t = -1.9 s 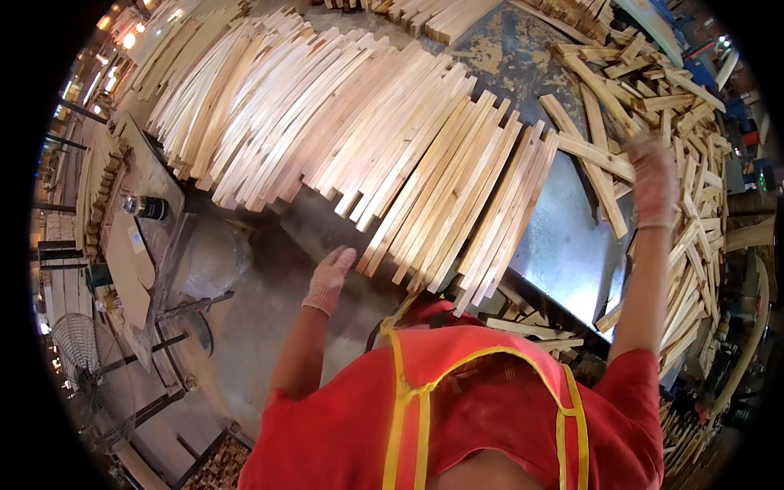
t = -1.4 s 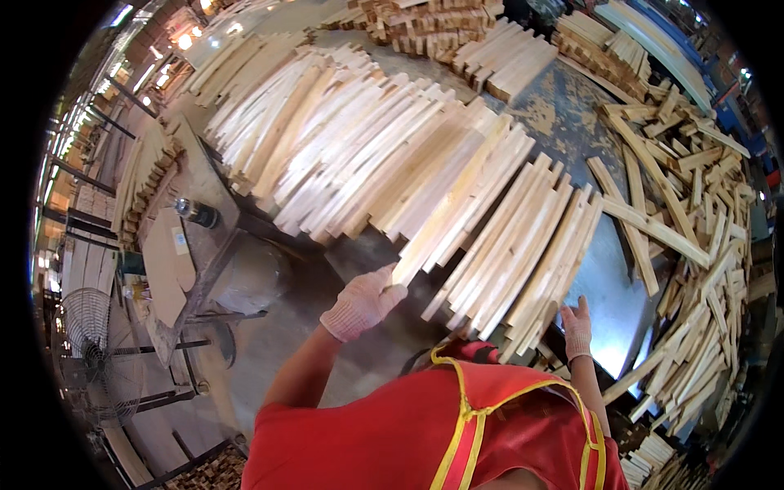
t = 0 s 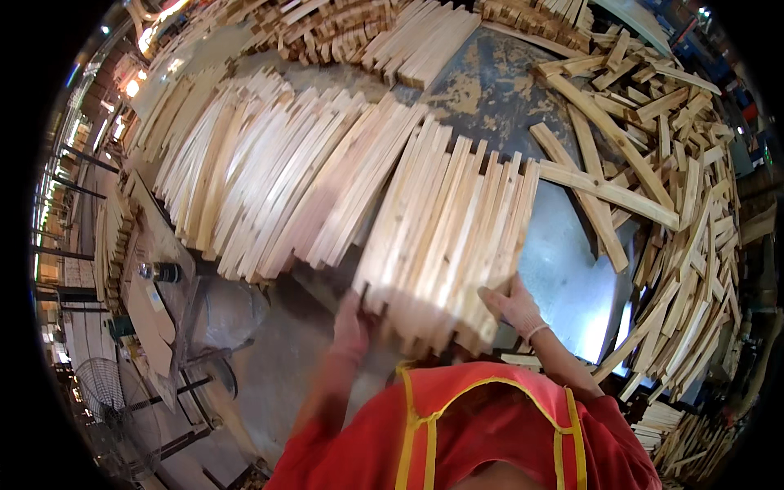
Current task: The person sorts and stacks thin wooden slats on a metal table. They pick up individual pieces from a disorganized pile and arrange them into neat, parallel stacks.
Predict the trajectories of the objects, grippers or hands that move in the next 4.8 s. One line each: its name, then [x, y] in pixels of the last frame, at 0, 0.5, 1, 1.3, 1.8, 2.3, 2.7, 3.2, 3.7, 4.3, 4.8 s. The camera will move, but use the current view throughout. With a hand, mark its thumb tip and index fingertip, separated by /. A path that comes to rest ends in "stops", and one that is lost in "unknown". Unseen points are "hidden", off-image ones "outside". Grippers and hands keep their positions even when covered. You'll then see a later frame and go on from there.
bundle of wooden slats: [447, 245] [469, 231] [456, 81] [441, 48] [434, 40] stops
pale wooden slat: [608, 194] [608, 194] [608, 194] [608, 194] [606, 183] [516, 190] [390, 172] hidden hidden hidden hidden
wooden slat: [583, 196] [583, 196] [583, 196] [583, 196] [583, 196] [583, 196] [535, 204] [403, 175] [403, 178] hidden hidden
wooden slat: hidden hidden hidden hidden hidden hidden hidden hidden hidden outside [408, 179]
left hand: [358, 295]/[366, 291] [423, 288]/[408, 248] [401, 90]/[392, 72] [395, 40]/[375, 39] [415, 129]/[414, 97] [466, 235]/[466, 200] [359, 248]/[357, 221] [365, 224]/[355, 192] [320, 198]/[302, 168] [329, 201]/[310, 172] [325, 218]/[301, 186]
right hand: [486, 293]/[510, 274] [519, 264]/[519, 261] [505, 110]/[509, 107] [479, 52]/[481, 55] [571, 172]/[572, 146] [583, 187]/[597, 168] [534, 221]/[544, 203] [397, 218]/[397, 217] [412, 85]/[409, 77] outside [435, 70]/[439, 78]

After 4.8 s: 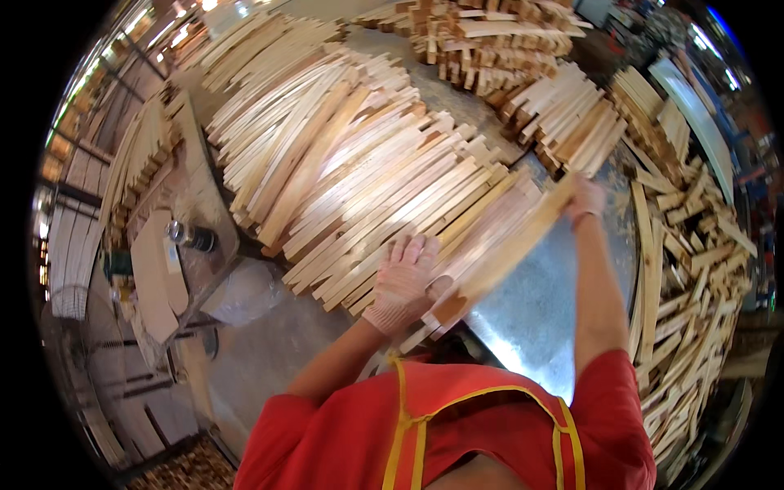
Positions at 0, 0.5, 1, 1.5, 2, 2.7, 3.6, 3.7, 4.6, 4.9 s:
long wooden slat: [643, 263] [643, 263] [641, 266] [607, 295] [545, 327] [511, 294] hidden hidden hidden hidden
curved wooden slat: [655, 282] [655, 282] [655, 282] [655, 282] [655, 282] [609, 311] [526, 275] [528, 273] hidden hidden
wooden slat: [508, 255] [496, 266] hidden hidden hidden hidden hidden hidden hidden hidden
long wooden slat: hidden hidden hidden [635, 373] [635, 373] [635, 373] [586, 393] [571, 373] [534, 304] hidden
wooden slat: hidden hidden hidden hidden hidden hidden [661, 389] [661, 389] [633, 385] [585, 374]
left hand: [447, 283]/[432, 238] [404, 281]/[413, 250] [460, 329]/[481, 300] [539, 357]/[543, 327] [507, 362]/[504, 341] [504, 374]/[519, 345] [464, 320]/[472, 287] [480, 332]/[490, 298] [545, 378]/[567, 345] [514, 385]/[525, 350]
right hand: [577, 169]/[574, 175] [535, 264]/[541, 258] [633, 330]/[653, 326] [569, 359]/[566, 343] [542, 319]/[541, 316] [578, 354]/[585, 350] [595, 377]/[610, 372] [580, 357]/[592, 354] [587, 367]/[594, 352] [633, 333]/[652, 331]

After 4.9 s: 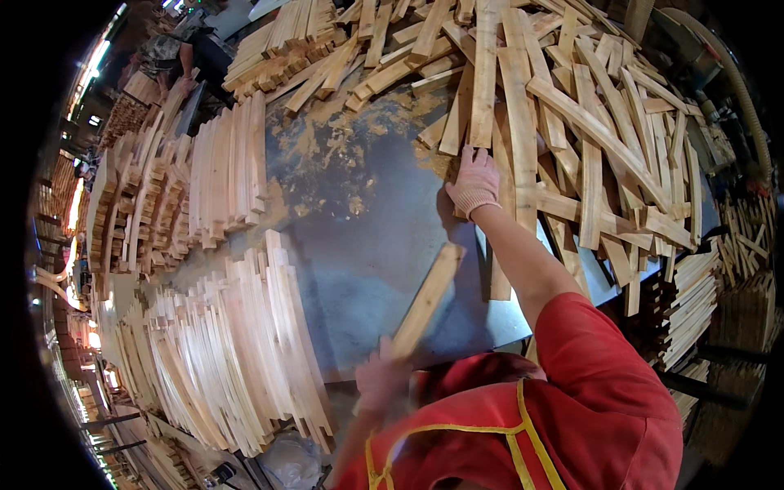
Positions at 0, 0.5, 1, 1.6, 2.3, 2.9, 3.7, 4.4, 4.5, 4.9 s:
wooden slat: [423, 309] [301, 333] [304, 342] hidden hidden hidden hidden hidden hidden hidden
short wooden slat: [466, 184] [442, 205] [371, 311] hidden hidden hidden hidden hidden hidden hidden
long wooden slat: hidden [481, 242] [481, 242] [452, 275] [476, 192] hidden hidden hidden hidden hidden
pale wooden slat: hidden hidden hidden [478, 296] [449, 270] [315, 313] hidden hidden hidden hidden
wooden slat: hidden hidden hidden [603, 185] [554, 152] [448, 276] [386, 152] stops
wooden slat: hidden hidden hidden hidden hidden hidden [462, 197] [450, 218] [454, 241] [338, 309]
wooden slat: hidden hidden hidden hidden hidden hidden [657, 270] [643, 284] [638, 283] [499, 282]
left hand: [410, 367]/[383, 337] [327, 378]/[302, 360] [399, 332]/[399, 327] [461, 340]/[467, 327] [467, 299]/[447, 278] [343, 368]/[315, 351] [354, 350]/[332, 327] [454, 303]/[452, 283] [435, 344]/[432, 319] [362, 390]/[339, 371]
right hand: [457, 181]/[472, 149] [439, 269]/[446, 247] [393, 391]/[390, 366] [474, 376]/[464, 347] [599, 207]/[603, 172] [442, 305]/[440, 296] [653, 271]/[659, 267] [650, 277]/[647, 270] [637, 283]/[638, 273] [486, 322]/[488, 308]

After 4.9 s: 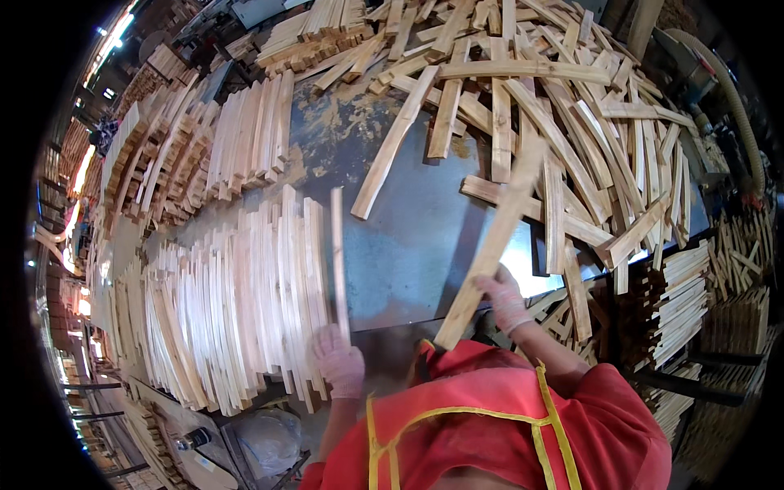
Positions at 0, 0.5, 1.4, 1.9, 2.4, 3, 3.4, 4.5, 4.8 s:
wooden slat: [394, 141] [394, 141] [404, 178] [338, 275] hidden hidden hidden hidden hidden
wooden slat: [492, 243] [370, 246] hidden hidden hidden hidden hidden hidden hidden
wooden slat: hidden hidden [631, 244] [493, 246] [424, 83] [471, 82] [471, 82] hidden hidden
wooden slat: hidden hidden hidden hidden hidden [512, 155] [391, 244] [340, 282] hidden
pale wooden slat: hidden hidden hidden hidden hidden [594, 208] [594, 208] [594, 208] [590, 243]
left hand: [353, 348]/[333, 325] [378, 316]/[363, 298] [401, 227]/[394, 221] [273, 346]/[250, 336] [323, 324]/[295, 302] [415, 268]/[401, 245] [411, 263]/[411, 257] [360, 330]/[342, 305] [356, 333]/[340, 307]
right hand: [479, 279]/[481, 268] [406, 296]/[408, 279] [646, 223]/[634, 220] [496, 253]/[490, 248] [447, 88]/[444, 93] [489, 205]/[482, 202] [601, 144]/[613, 140] [495, 208]/[503, 185] [582, 240]/[589, 210]

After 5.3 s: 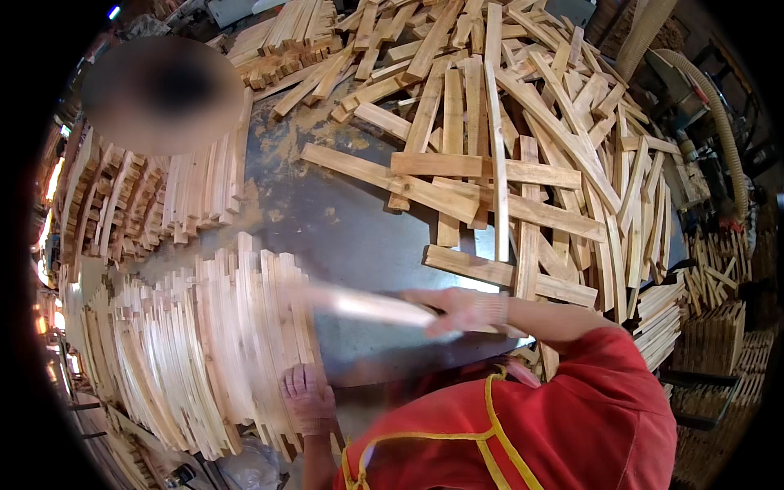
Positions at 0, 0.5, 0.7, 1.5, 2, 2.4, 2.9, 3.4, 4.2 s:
pale wooden slat: [398, 311] [320, 337] [316, 333] [316, 333] hidden hidden hidden hidden hidden
thin curved wooden slat: [499, 159] [499, 159] [496, 144] [598, 149] hidden hidden hidden hidden hidden
wooden slat: [386, 180] [386, 180] [386, 180] [353, 219] [321, 307] [317, 295] [317, 295] hidden hidden
pale wooden slat: hidden hidden hidden hidden [595, 229] [570, 216] [481, 191] [404, 267] [335, 336]
bunch of curved wooden slats: hidden hidden hidden hidden hidden hidden hidden [451, 198] [410, 215]
left hand: [323, 389]/[309, 367] [333, 378]/[310, 354] [334, 376]/[313, 352] [330, 380]/[313, 357] [344, 362]/[318, 337] [338, 367]/[318, 342] [336, 371]/[317, 345] [342, 363]/[321, 340] [350, 364]/[326, 339]
right hand: [430, 332]/[404, 297] [325, 341]/[327, 325] [455, 189]/[475, 180] [396, 257]/[391, 224] [391, 361]/[389, 342] [583, 237]/[583, 219] [465, 207]/[458, 163] [418, 278]/[421, 262] [467, 238]/[469, 206]

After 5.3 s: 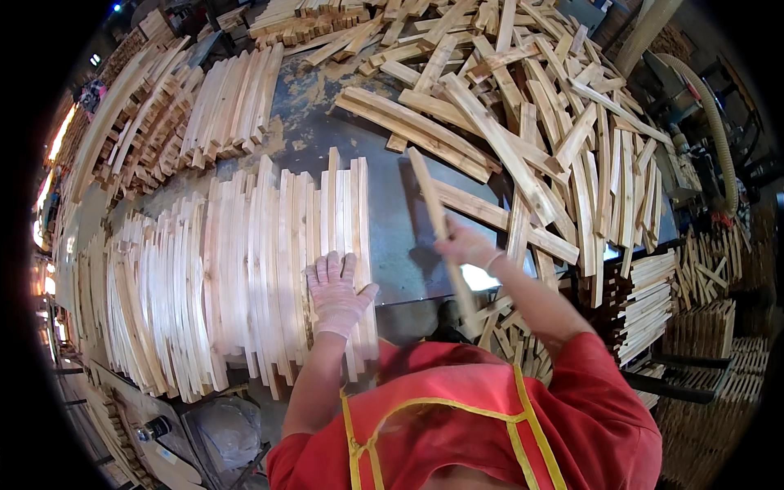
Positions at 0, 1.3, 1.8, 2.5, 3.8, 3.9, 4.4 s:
wooden slat: [441, 239] [400, 262] hidden hidden hidden hidden hidden
bunch of curved wooden slats: [416, 132] [416, 132] [416, 132] [416, 132] [409, 257] [366, 258] [363, 239]
wooden slat: [522, 184] [522, 184] [526, 192] [412, 228] hidden hidden hidden
left hand: [377, 288]/[348, 254] [402, 292]/[379, 255] [403, 289]/[385, 252] [406, 281]/[386, 250] [362, 330]/[346, 298] [350, 318]/[347, 287] [313, 291]/[316, 262]
right hand: [440, 247]/[445, 224] [423, 236]/[429, 223] [511, 211]/[533, 188] [444, 204]/[443, 184] [453, 326]/[443, 291] [444, 328]/[426, 293] [434, 291]/[426, 254]

